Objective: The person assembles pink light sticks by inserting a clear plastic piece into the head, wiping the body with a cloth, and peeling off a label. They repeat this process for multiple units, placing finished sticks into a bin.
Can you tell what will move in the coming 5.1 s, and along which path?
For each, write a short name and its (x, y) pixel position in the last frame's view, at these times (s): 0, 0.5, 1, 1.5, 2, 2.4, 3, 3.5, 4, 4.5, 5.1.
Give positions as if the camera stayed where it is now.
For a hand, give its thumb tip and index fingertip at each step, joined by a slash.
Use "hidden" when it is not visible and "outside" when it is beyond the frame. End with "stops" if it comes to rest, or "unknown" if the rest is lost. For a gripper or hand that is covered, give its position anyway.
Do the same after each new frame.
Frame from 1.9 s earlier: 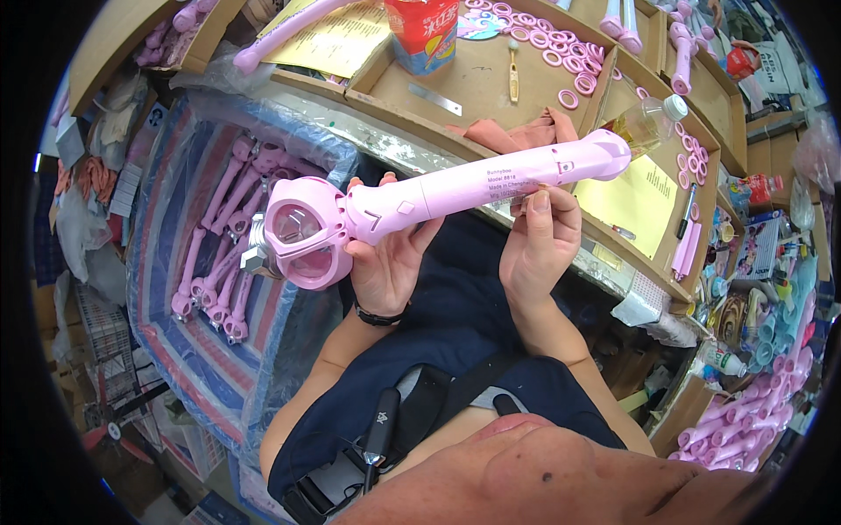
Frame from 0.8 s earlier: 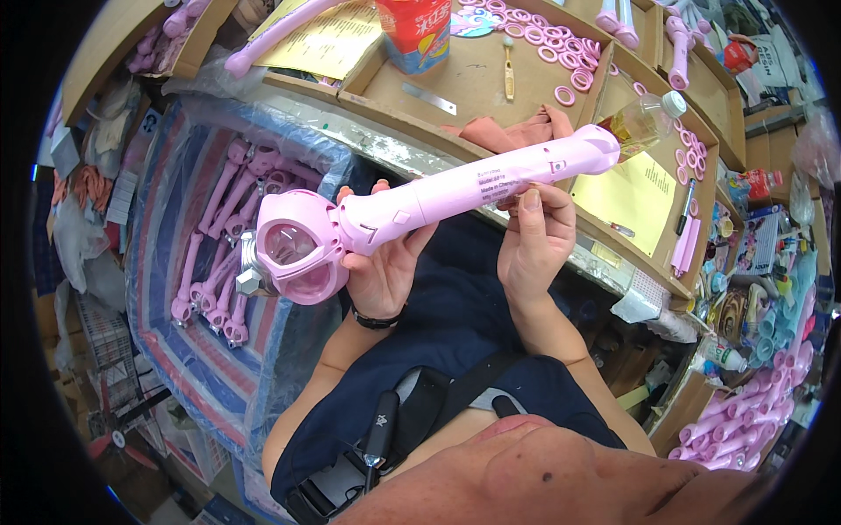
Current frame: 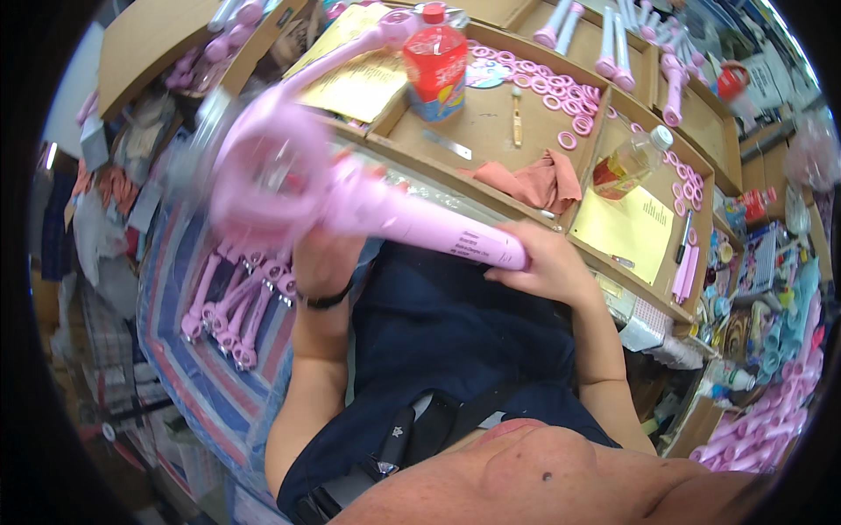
pink light stick with silver crown: (381, 213) (447, 144) (435, 166) (716, 111) (696, 102) (696, 111) stops
pink light stick with silver crown: hidden hidden hidden hidden hidden hidden hidden (349, 242) (238, 248) (477, 201) (508, 225)
salmon-colored cloth: (536, 182) (536, 182) (536, 182) (536, 182) (536, 182) (536, 182) (536, 182) (536, 182) (516, 183) (582, 138) (508, 181)
left hand: (300, 214)/(335, 150) (425, 168)/(405, 137) (472, 212)/(469, 190) (514, 279)/(522, 248) (372, 306)/(374, 290) (316, 270)/(320, 283) (367, 274)/(367, 287) (348, 229)/(350, 230) (259, 313)/(270, 303) (457, 288)/(464, 249) (492, 325)/(491, 271)
right hand: (498, 280)/(501, 236) (439, 284)/(456, 253) (469, 279)/(489, 249) (700, 183)/(684, 178) (705, 125)/(703, 131) (660, 206)/(664, 167) (634, 164)/(659, 148) (703, 280)/(707, 270) (516, 170)/(516, 154) (650, 95)/(629, 92) (522, 163)/(514, 154)

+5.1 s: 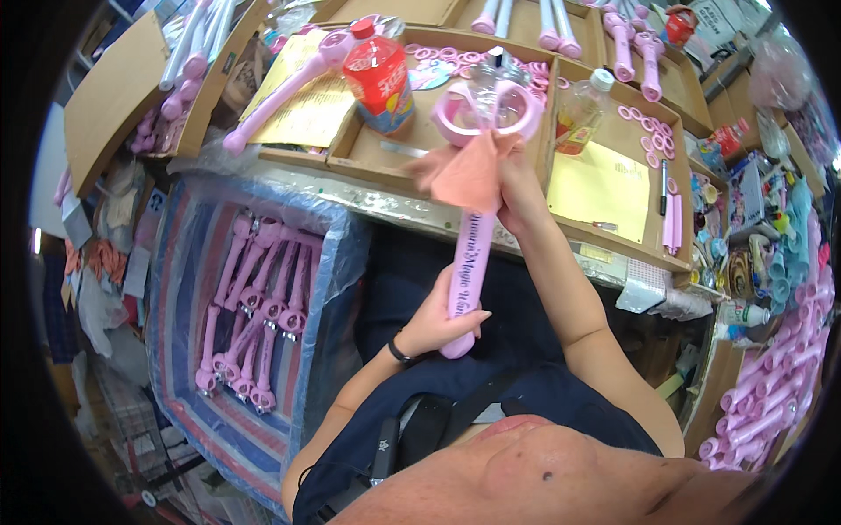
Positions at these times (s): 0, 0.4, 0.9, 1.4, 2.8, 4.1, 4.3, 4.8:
pink light stick with silver crown: (477, 217) (467, 206) (469, 188) (340, 252) (402, 269) (407, 284) (414, 286) (428, 290)
salmon-colored cloth: (467, 173) (450, 248) (425, 265) (455, 297) (426, 188) (474, 209) (480, 249) (485, 193)
left hand: (485, 317)/(473, 265) (451, 317)/(473, 296) (378, 270)/(408, 250) (272, 260)/(306, 208) (434, 267)/(401, 221) (430, 270)/(374, 222) (432, 271)/(388, 215) (404, 263)/(423, 229)
right hand: (476, 153)/(467, 145) (474, 220)/(434, 211) (437, 262)/(424, 254) (455, 298)/(448, 268) (394, 237)/(383, 205) (429, 244)/(437, 202) (469, 250)/(476, 198) (486, 201)/(467, 181)

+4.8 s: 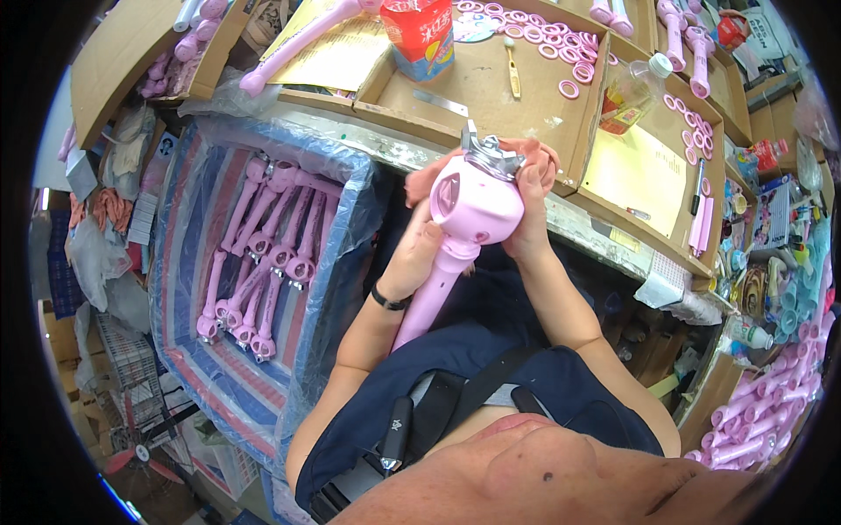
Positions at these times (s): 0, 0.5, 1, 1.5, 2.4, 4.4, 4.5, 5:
pink light stick with silver crown: (453, 256) (443, 264) (405, 248) (399, 206) (437, 199) (442, 204) (442, 207) (427, 210)
salmon-colored cloth: (528, 160) (535, 168) (511, 183) (523, 117) stops
left hand: (432, 225)/(453, 188) (400, 216)/(471, 213) (410, 190)/(424, 233) (342, 173)/(403, 149) (352, 153)/(369, 115) (387, 152)/(369, 128) (392, 150)/(376, 129) (331, 180)/(399, 137)
right hand: (529, 169)/(508, 143) (533, 171)/(522, 151) (501, 199)/(497, 170) (449, 247)/(457, 200) (470, 299)/(447, 267) (475, 282)/(460, 250) (475, 284)/(458, 253) (468, 285)/(465, 240)

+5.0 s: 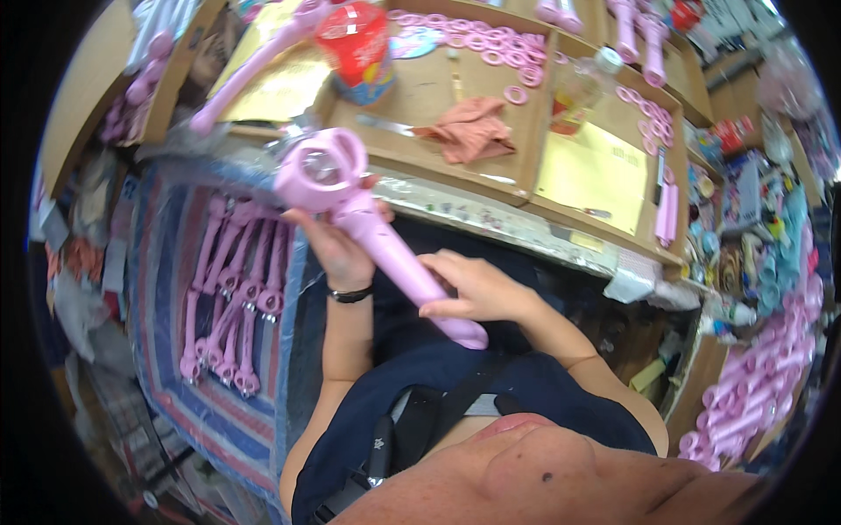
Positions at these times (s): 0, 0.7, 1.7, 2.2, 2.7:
pink light stick with silver crown: (378, 239) (376, 252) (394, 260) (396, 263) (369, 252)
small blade with reddish grip: (597, 213) (609, 215) (484, 235) (486, 230) (561, 187)
left hand: (281, 220)/(345, 167) (322, 186)/(394, 180) (360, 198)/(404, 195) (372, 208)/(390, 181) (323, 222)/(374, 199)
right hand: (428, 308)/(420, 264) (617, 216)/(618, 210) (484, 243)/(489, 232) (493, 233)/(492, 230) (568, 196)/(567, 190)

